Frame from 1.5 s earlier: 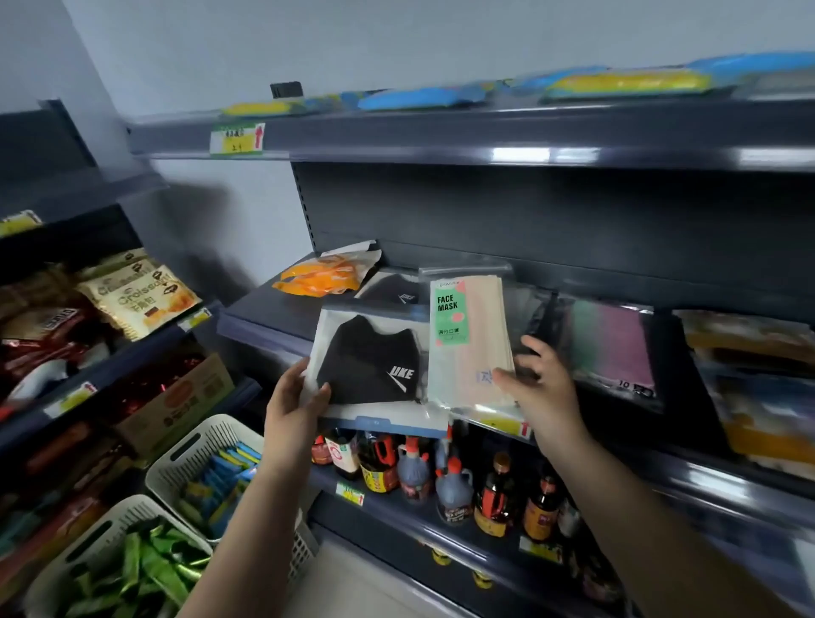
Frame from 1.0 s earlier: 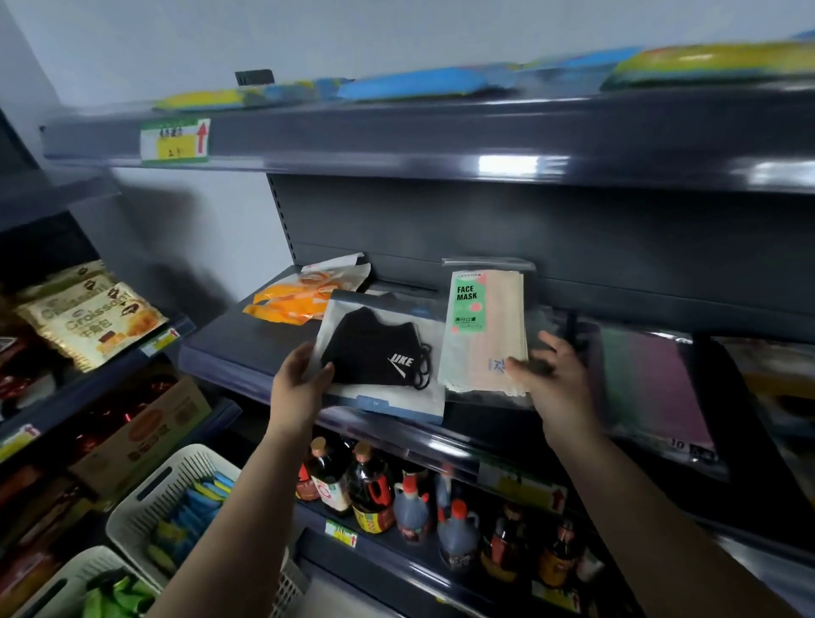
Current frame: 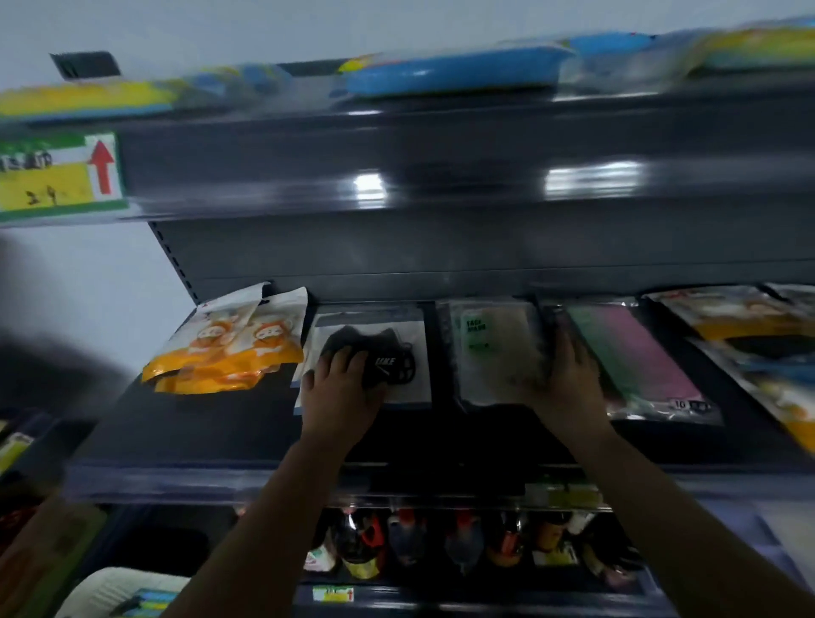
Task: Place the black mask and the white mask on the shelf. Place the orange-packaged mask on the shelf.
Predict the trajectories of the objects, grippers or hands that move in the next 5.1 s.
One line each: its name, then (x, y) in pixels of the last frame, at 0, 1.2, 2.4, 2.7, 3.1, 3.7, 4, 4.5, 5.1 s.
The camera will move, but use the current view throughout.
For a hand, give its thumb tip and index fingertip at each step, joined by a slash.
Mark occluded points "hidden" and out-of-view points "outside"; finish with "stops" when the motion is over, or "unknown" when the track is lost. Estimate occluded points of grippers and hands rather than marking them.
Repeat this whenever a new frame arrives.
left hand: (383, 381)/(363, 349) (231, 351)/(240, 327) (282, 336)/(281, 308) (283, 337)/(282, 304) (416, 357)/(415, 315) outside/(793, 379) outside outside/(806, 313) (768, 318)/(712, 305)
right hand: (511, 383)/(555, 334) (264, 385)/(266, 348) (307, 355)/(319, 322) (316, 352)/(326, 317) (471, 379)/(479, 332) outside outside outside outside

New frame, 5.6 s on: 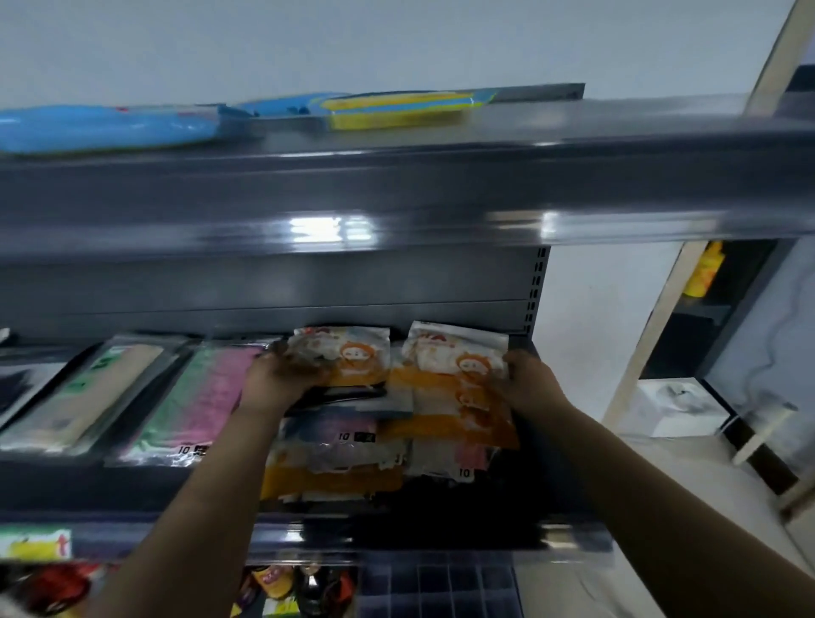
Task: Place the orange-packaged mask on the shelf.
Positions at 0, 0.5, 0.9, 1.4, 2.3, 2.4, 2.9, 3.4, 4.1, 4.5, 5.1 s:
orange cartoon mask packet: (341, 357) (335, 378) (337, 395) (279, 429) outside outside hidden outside outside outside outside
orange cartoon mask packet with red logo: (448, 366) (454, 369) (457, 369) (426, 350) outside outside outside outside outside outside outside
left hand: (337, 370)/(303, 350) (315, 408)/(302, 381) (298, 429)/(292, 408) (227, 488)/(206, 462) unknown
right hand: (472, 373)/(497, 369) (487, 400)/(481, 378) (490, 403)/(486, 360) (473, 378)/(476, 337) outside outside outside outside outside outside outside

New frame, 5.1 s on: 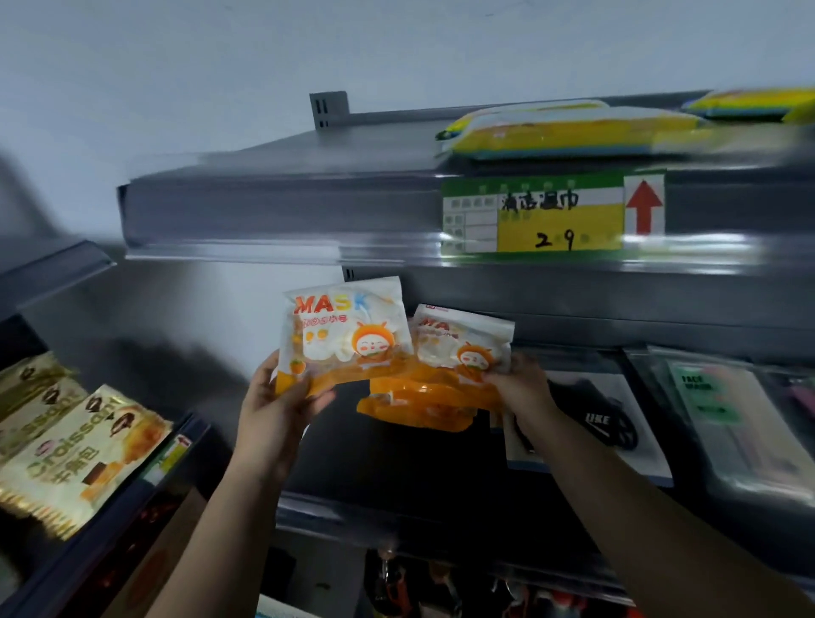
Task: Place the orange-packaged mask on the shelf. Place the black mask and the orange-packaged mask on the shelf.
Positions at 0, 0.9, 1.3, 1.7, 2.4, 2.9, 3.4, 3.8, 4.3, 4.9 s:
orange cartoon mask packet: (346, 334) (431, 355) (437, 358) (439, 361) (437, 343) stops
orange cartoon mask packet with red logo: (448, 359) (434, 387) (433, 387) (432, 389) (425, 371) stops
left hand: (308, 372)/(298, 348) (399, 345)/(388, 339) (402, 350)/(396, 333) (400, 344)/(400, 326) (623, 397)/(619, 343) outside outside outside outside outside
right hand: (479, 375)/(488, 355) (442, 364)/(451, 336) (452, 366)/(464, 326) (455, 363)/(466, 320) (723, 441)/(732, 384) outside outside outside outside outside

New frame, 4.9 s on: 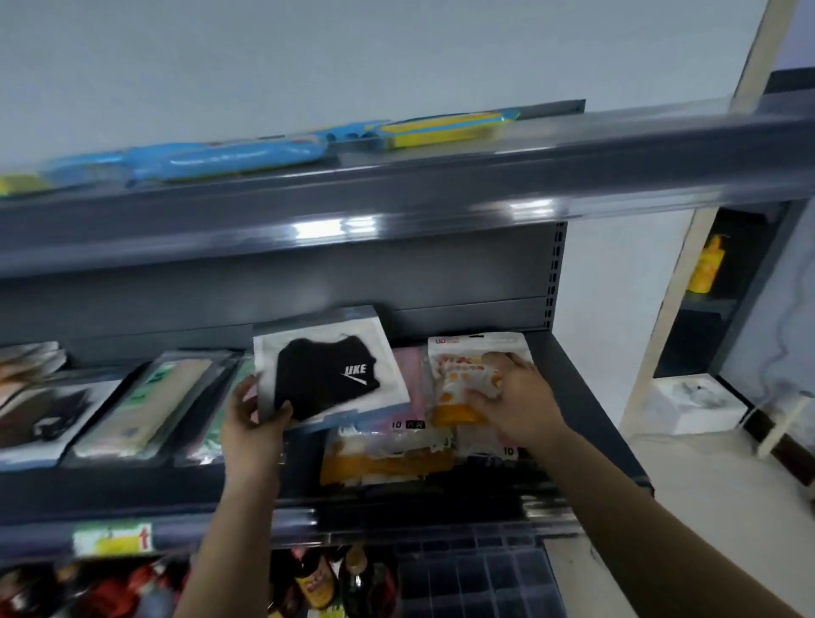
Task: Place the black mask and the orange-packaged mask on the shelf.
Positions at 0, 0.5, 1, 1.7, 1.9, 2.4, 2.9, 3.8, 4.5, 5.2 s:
black mask in white packet: (327, 371) (310, 401) (300, 419) (174, 454) (100, 485) outside outside outside outside outside
orange rabbit mask pouch with hang hole: (474, 377) (482, 374) (481, 379) (427, 319) (339, 351) (195, 430) (132, 417) (65, 357) (62, 356) (68, 360)
left hand: (288, 404)/(261, 374) (257, 447)/(229, 416) (246, 475)/(228, 442) (77, 535)/(61, 490) outside outside outside outside outside outside
right hand: (461, 389)/(481, 355) (468, 393)/(516, 363) (495, 378)/(526, 379) (452, 338)/(459, 323) (358, 375)/(357, 360) (170, 471)/(174, 449) (95, 440)/(110, 417) (6, 364)/(17, 353) outside outside

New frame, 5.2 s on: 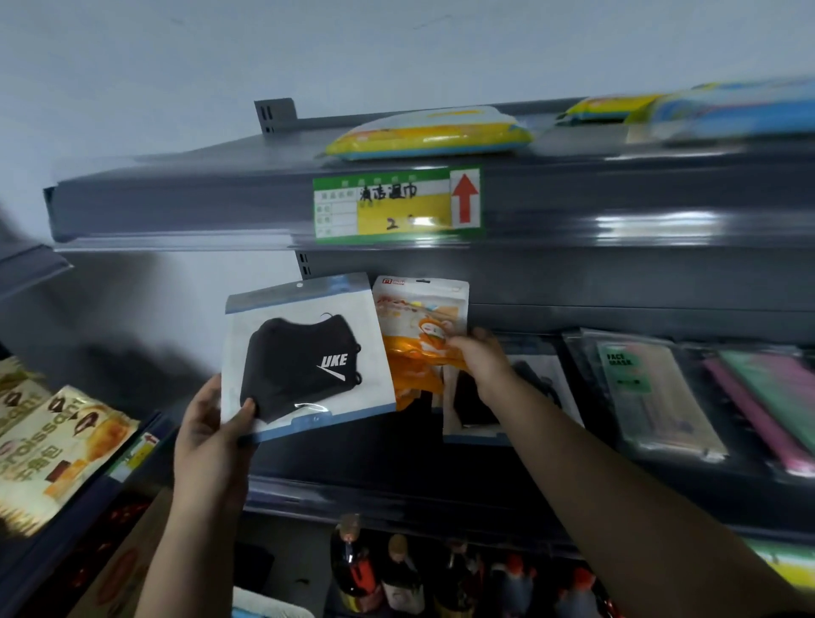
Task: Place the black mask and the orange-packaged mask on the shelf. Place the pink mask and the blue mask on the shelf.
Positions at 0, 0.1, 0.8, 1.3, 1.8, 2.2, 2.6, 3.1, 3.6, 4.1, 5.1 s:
black mask in white packet: (304, 359) (323, 356) (540, 371) (512, 392) (495, 389) (472, 383) stops
orange rabbit mask pouch with hang hole: (420, 322) (424, 324) (398, 319) stops
left hand: (253, 403)/(244, 371) (274, 400)/(258, 367) (531, 415)/(519, 368) (503, 421)/(474, 397) (509, 427)/(499, 403) (641, 409)/(635, 373) outside outside outside outside outside
right hand: (441, 338)/(455, 330) (451, 337)/(463, 331) (601, 385)/(614, 351) (578, 413)/(584, 378) (535, 419)/(533, 384) (706, 419)/(704, 383) outside outside outside outside outside

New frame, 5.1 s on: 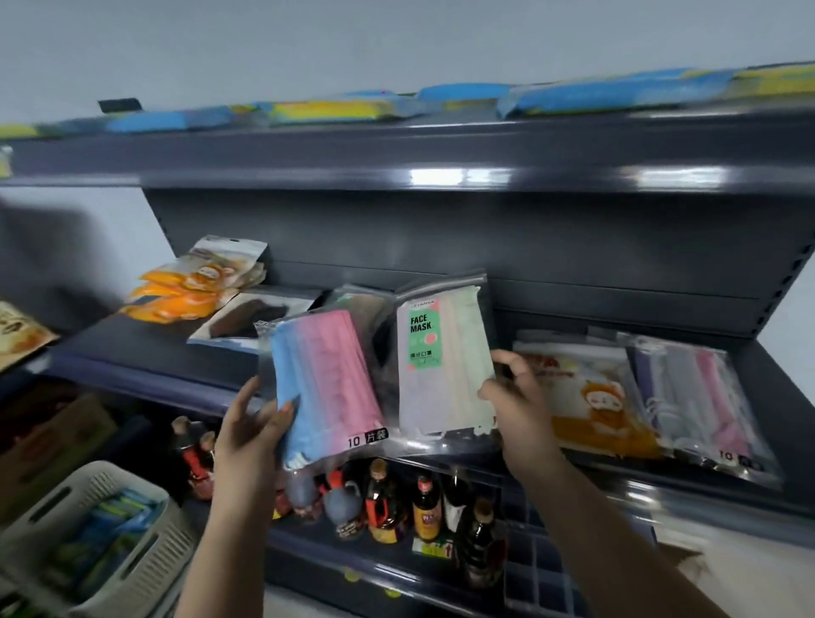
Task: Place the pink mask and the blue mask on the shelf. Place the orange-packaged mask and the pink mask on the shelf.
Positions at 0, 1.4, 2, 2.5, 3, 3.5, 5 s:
blue and pink mask pack: (325, 386) (329, 325) (435, 340) stops
pastel face mask pack with green label: (442, 363) hidden (338, 327) stops
orange cartoon mask packet: (588, 401) (588, 401) (588, 401) (580, 396) (590, 390) (580, 384) (37, 386)
purple, white and pink mask pack: (698, 405) (698, 405) (698, 405) (698, 405) (685, 399) (689, 388) (199, 362)
left hand: (292, 405)/(271, 377) (294, 327)/(290, 299) (410, 351)/(403, 323) (559, 403)/(548, 366) (582, 417)/(541, 372) (554, 395)/(524, 356) outside
right hand: (477, 389)/(478, 357) (341, 338)/(358, 317) (446, 332)/(468, 334) (614, 370)/(622, 351) (687, 417)/(740, 400) (733, 401)/(768, 375) (174, 379)/(244, 350)

